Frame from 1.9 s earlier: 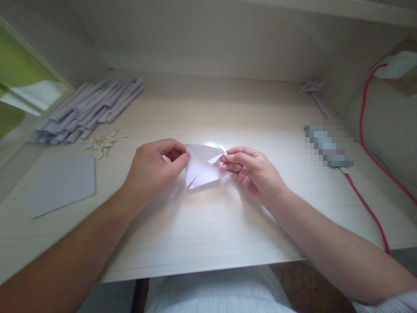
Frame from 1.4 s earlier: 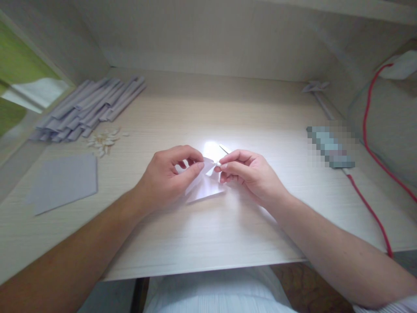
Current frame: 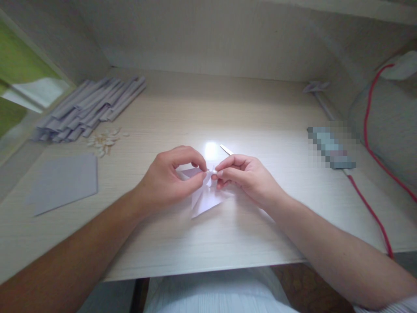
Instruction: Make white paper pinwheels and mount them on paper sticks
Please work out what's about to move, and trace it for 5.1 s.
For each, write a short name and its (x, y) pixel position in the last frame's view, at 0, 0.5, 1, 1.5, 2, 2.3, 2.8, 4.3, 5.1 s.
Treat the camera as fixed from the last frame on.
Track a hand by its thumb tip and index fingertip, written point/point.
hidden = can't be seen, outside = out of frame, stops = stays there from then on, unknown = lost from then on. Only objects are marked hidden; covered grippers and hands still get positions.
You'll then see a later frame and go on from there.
white paper pinwheel: (205, 188) (204, 188) (203, 186) (202, 182) (203, 181) (205, 180) (204, 181) (205, 163) (206, 164)
left hand: (204, 173)/(207, 174) (205, 174)/(209, 175) (207, 174)/(211, 175) (206, 175)/(212, 177) (208, 170)/(214, 173) (206, 170)/(214, 171) (197, 172)/(212, 175) (195, 157)/(194, 157) (202, 164)/(210, 166)
right hand: (216, 174)/(216, 171) (214, 176)/(215, 173) (211, 177)/(213, 175) (209, 182)/(214, 177) (212, 179)/(213, 170) (215, 177)/(216, 174) (215, 180)/(215, 177) (218, 169)/(216, 165) (213, 173)/(212, 170)

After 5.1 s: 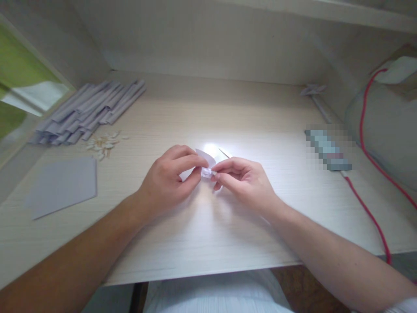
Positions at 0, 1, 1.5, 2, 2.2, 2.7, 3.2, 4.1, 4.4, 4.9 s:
white paper pinwheel: (205, 167) (206, 180) (209, 183) (209, 183) (209, 183) (212, 183) (212, 179) (209, 170) stops
left hand: (201, 167)/(209, 169) (206, 168)/(207, 173) (210, 171)/(212, 176) (210, 172)/(213, 178) (211, 172)/(214, 178) (208, 175)/(211, 179) (208, 174)/(210, 176) (208, 179)/(215, 181) (206, 173)/(210, 174) (206, 173)/(212, 174)
right hand: (212, 176)/(211, 173) (216, 175)/(218, 173) (222, 173)/(222, 173) (221, 173)/(223, 173) (222, 173)/(223, 173) (224, 176)/(221, 177) (217, 176)/(217, 170) (217, 181)/(217, 174) (217, 181)/(217, 178) (218, 183)/(215, 180)

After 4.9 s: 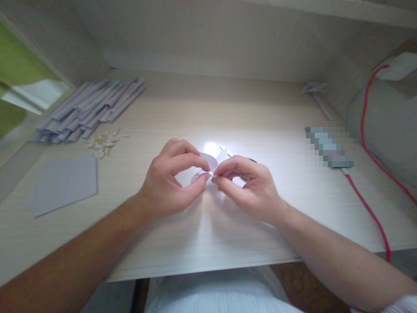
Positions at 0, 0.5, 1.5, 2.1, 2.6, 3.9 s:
left hand: (206, 171)/(212, 171) (206, 174)/(211, 175) (205, 171)/(204, 147) (210, 165)/(210, 162) (207, 165)/(216, 161) (214, 172)/(221, 166)
right hand: (218, 180)/(215, 178) (214, 183)/(219, 178) (215, 179)/(221, 168) (218, 179)/(227, 174) (221, 173)/(223, 171) (219, 174)/(217, 174)

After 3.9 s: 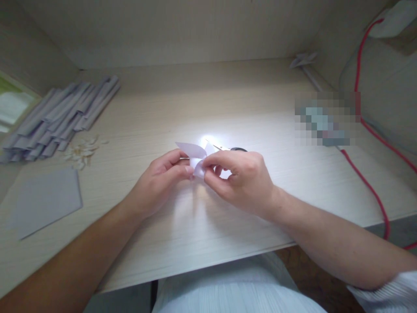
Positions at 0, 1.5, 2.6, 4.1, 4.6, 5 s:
left hand: (197, 169)/(205, 160) (197, 165)/(195, 157) (209, 168)/(203, 159) (198, 163)/(197, 158) (193, 162)/(188, 155) (191, 165)/(190, 161)
right hand: (204, 170)/(203, 170) (210, 162)/(207, 160) (209, 165)/(202, 164) (199, 165)/(204, 164) (202, 166)/(200, 162) (202, 170)/(201, 164)

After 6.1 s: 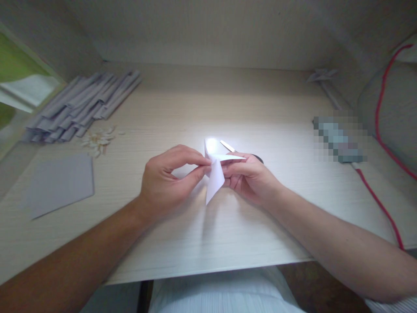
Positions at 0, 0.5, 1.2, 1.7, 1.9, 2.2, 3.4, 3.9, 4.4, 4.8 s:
left hand: (207, 168)/(214, 166) (210, 167)/(213, 164) (210, 166)/(212, 164) (211, 168)/(214, 165) (212, 169)/(214, 166) (205, 167)/(210, 166) (214, 174)/(209, 166) (217, 177)/(214, 176) (212, 169)/(209, 167) (197, 149)/(202, 145)
right hand: (221, 174)/(218, 167) (220, 172)/(217, 165) (218, 167)/(218, 162) (218, 168)/(224, 161) (218, 168)/(224, 160) (218, 163)/(227, 163) (227, 158)/(220, 164) (220, 182)/(219, 173) (215, 180)/(216, 168) (217, 166)/(221, 162)

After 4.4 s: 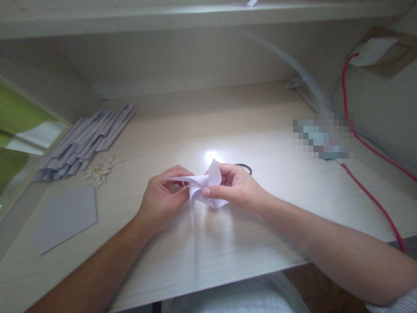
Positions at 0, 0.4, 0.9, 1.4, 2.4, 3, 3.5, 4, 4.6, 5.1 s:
white paper pinwheel: (204, 187) (206, 178) (201, 182) (201, 183) (202, 185) (201, 183) (201, 183) (201, 181) (201, 187) (199, 187)
left hand: (201, 185)/(199, 184) (184, 170)/(190, 164) (205, 188)/(200, 176) (205, 191)/(201, 176) (203, 185)/(202, 179) (203, 190)/(199, 180) (201, 191)/(197, 176) (201, 187)/(195, 171) (198, 181)/(200, 185) (202, 183)/(197, 174)
right hand: (202, 196)/(203, 184) (204, 182)/(209, 177) (199, 192)/(201, 188) (201, 190)/(199, 183) (202, 190)/(206, 191) (201, 188)/(205, 188) (202, 189)/(207, 189) (203, 183)/(205, 182) (198, 189)/(202, 188) (199, 189)/(201, 190)

